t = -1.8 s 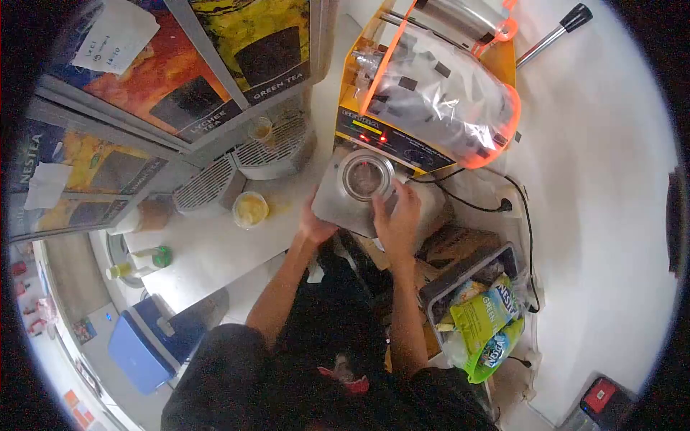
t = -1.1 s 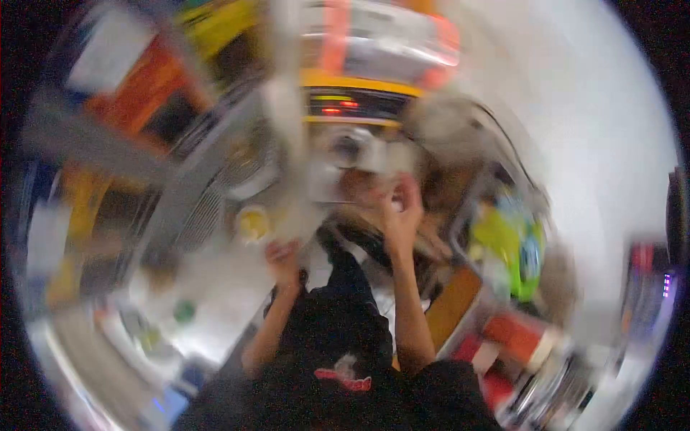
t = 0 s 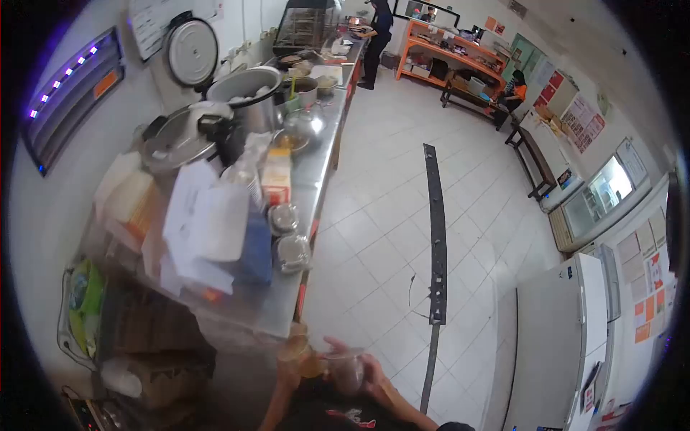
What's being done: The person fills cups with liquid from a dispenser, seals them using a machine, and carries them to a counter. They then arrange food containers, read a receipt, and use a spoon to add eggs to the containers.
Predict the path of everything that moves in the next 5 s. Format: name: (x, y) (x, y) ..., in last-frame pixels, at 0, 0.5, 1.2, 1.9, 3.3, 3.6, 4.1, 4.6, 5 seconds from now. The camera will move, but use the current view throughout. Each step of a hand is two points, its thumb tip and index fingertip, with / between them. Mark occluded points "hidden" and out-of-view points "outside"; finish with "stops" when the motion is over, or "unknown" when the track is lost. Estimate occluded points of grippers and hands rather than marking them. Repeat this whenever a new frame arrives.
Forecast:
sealed plastic cup of dark tea: (344, 370) (419, 184) (427, 105) (354, 46) (352, 47) (352, 47) (352, 47) (350, 43) (351, 39)
sealed plastic cup of yellow tea: (302, 356) (371, 185) (383, 75) (353, 50) (352, 40) (351, 42) (351, 48) stops
left hand: (300, 350)/(304, 341) (382, 194)/(366, 184) (390, 80)/(379, 77) (356, 52)/(349, 50) (357, 42)/(356, 40) (353, 42)/(352, 40) (352, 47)/(349, 46) (353, 44)/(348, 43) (347, 39)/(346, 37)
right hand: (363, 357)/(325, 341) (412, 193)/(421, 173) (423, 106)/(430, 101) (354, 49)/(353, 43) (347, 44)/(344, 48) (340, 45)/(339, 49) (345, 43)/(341, 44) (352, 44)/(345, 43) (343, 45)/(341, 45)

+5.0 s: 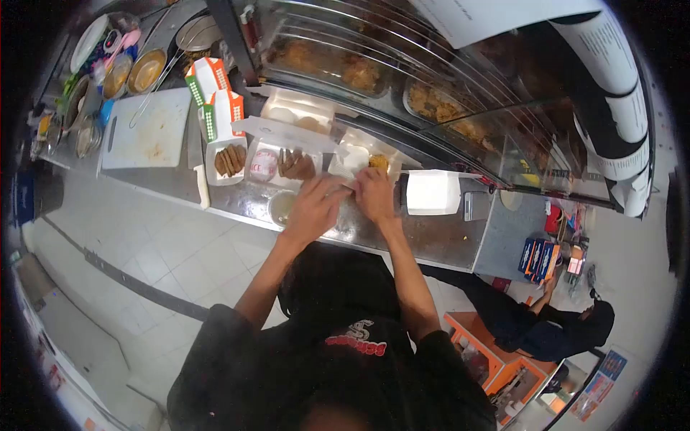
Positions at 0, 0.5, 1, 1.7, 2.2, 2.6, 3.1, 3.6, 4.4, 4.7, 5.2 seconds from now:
meal box with rice and a chicken drumstick: (364, 161) (382, 171) (389, 176) (407, 188) (407, 188) (406, 189) (412, 171) (417, 175) stops
meal box with rice and a round piece of chicken: (298, 114) (298, 114) (298, 114) (298, 114) (298, 114) (298, 114) (298, 114) (300, 119) (360, 152) (368, 155) (375, 156)
white printed paper receipt: hidden (350, 172) (351, 175) (381, 192) (376, 231) (354, 264) (304, 220) (262, 159) (316, 168) (361, 178) (357, 135)
left hand: (340, 198)/(347, 191) (337, 171)/(346, 164) (330, 167)/(341, 163) (362, 175)/(370, 168) (374, 210)/(381, 199) (345, 247)/(348, 231) (276, 200)/(301, 184) (244, 132)/(265, 120) (302, 140)/(330, 137) (368, 164)/(372, 165) (367, 136)/(361, 113)
right hand: (357, 185)/(358, 178) (393, 191)/(395, 192) (411, 192)/(411, 198) (389, 224)/(385, 214) (389, 249)/(385, 243) (401, 221)/(405, 211) (402, 190)/(402, 187) (331, 129)/(337, 125) (404, 152)/(406, 162) stops

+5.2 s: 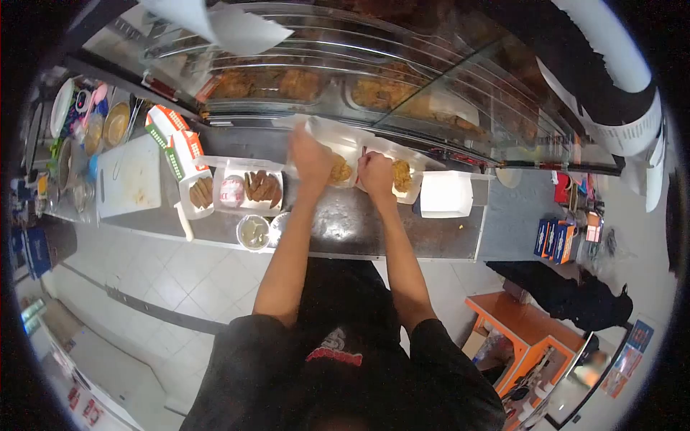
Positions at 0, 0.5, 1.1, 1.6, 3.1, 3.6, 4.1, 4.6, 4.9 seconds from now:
meal box with rice and a chicken drumstick: (392, 173) (419, 185) (420, 185) (427, 185) (465, 177) (535, 245) (536, 215) stops
meal box with rice and a round piece of chicken: (334, 162) (353, 169) (355, 180) (357, 183) (403, 197) (514, 247) (531, 220) stops
white printed paper receipt: (307, 145) (323, 140) (315, 162) (324, 195) (354, 207) (501, 252) (516, 233) (547, 218) (552, 218)
left hand: (319, 144)/(306, 121) (326, 154)/(321, 144) (320, 160)/(310, 155) (326, 164)/(319, 156) (351, 162)/(341, 152) (504, 224)/(501, 216) (521, 214)/(514, 212) (551, 209)/(544, 201) (557, 208)/(551, 203)
right hand: (364, 155)/(367, 160) (395, 160)/(400, 158) (385, 168)/(387, 170) (418, 227)/(419, 222) (512, 169)/(498, 171) (555, 237)/(546, 240) (564, 207)/(561, 206) (557, 147)/(558, 142) (574, 153)/(575, 147)

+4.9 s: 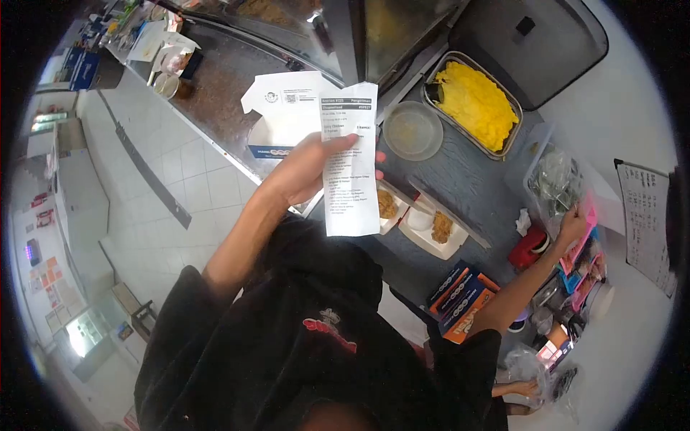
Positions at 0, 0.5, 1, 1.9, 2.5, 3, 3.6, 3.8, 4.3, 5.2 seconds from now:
white printed paper receipt: (350, 161) (341, 179) (345, 181) (401, 112) (412, 106) (412, 103) (408, 106) (409, 118) (358, 165) (288, 200)
black serving spoon: (434, 93) (434, 93) (434, 93) (441, 90) (445, 88) (445, 101) (486, 105) (499, 167) (441, 247) (455, 256)
left hand: (357, 138)/(371, 140) (344, 159)/(359, 152) (345, 154)/(365, 152) (407, 90)/(413, 97) (407, 84)/(417, 90) (412, 82)/(422, 90) (413, 81)/(427, 90) (418, 93)/(434, 104) (363, 135)/(394, 134) (291, 173)/(309, 182)
right hand: (572, 205)/(577, 201) (574, 203)/(580, 203) (363, 222)/(360, 223) (457, 102)/(455, 103) (446, 103)/(446, 104) (458, 103)/(455, 107) (500, 121)/(492, 121) (511, 193)/(503, 191) (440, 263)/(443, 259) (434, 266)/(439, 265)

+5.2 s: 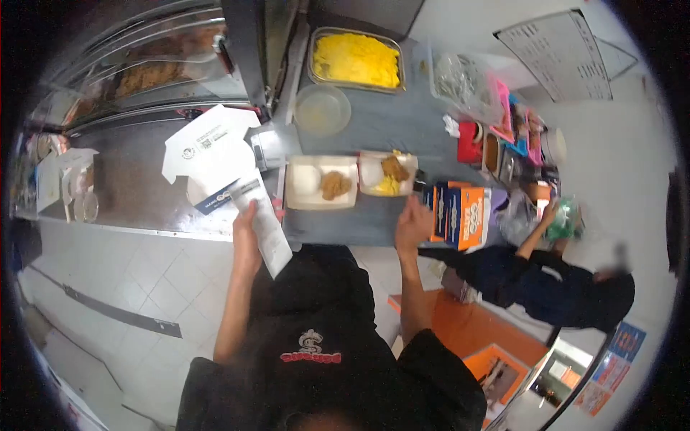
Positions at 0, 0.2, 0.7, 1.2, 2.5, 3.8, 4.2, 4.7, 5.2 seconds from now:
meal box with rice and a chicken drumstick: (387, 175) (387, 175) (387, 175) (387, 175) (387, 175) (387, 175) (387, 175) (387, 175) (374, 185)
white printed paper receipt: (262, 224) (269, 224) (273, 225) (315, 172) (427, 147) (220, 241) (194, 260) (214, 262) (286, 220)
black serving spoon: (419, 182) (441, 130) (332, 65) stops
empty white and blue takeaway box: (216, 169) (216, 169) (216, 169) (216, 169) (216, 169) (220, 170) (119, 165) stops
left hand: (250, 198)/(268, 198) (259, 204)/(269, 203) (253, 206)/(259, 197) (293, 141)/(302, 132) (428, 111)/(438, 115) (226, 261)/(213, 241) (202, 276)/(185, 262) (214, 276)/(205, 252) (276, 210)/(274, 170)
right hand: (411, 199)/(414, 195) (440, 146)/(441, 143) (469, 81)/(471, 79) (482, 89)/(489, 86) (431, 200)/(421, 205) (243, 171)/(251, 153) (188, 188)/(188, 176) (316, 206)/(330, 201) (400, 202)/(396, 201)

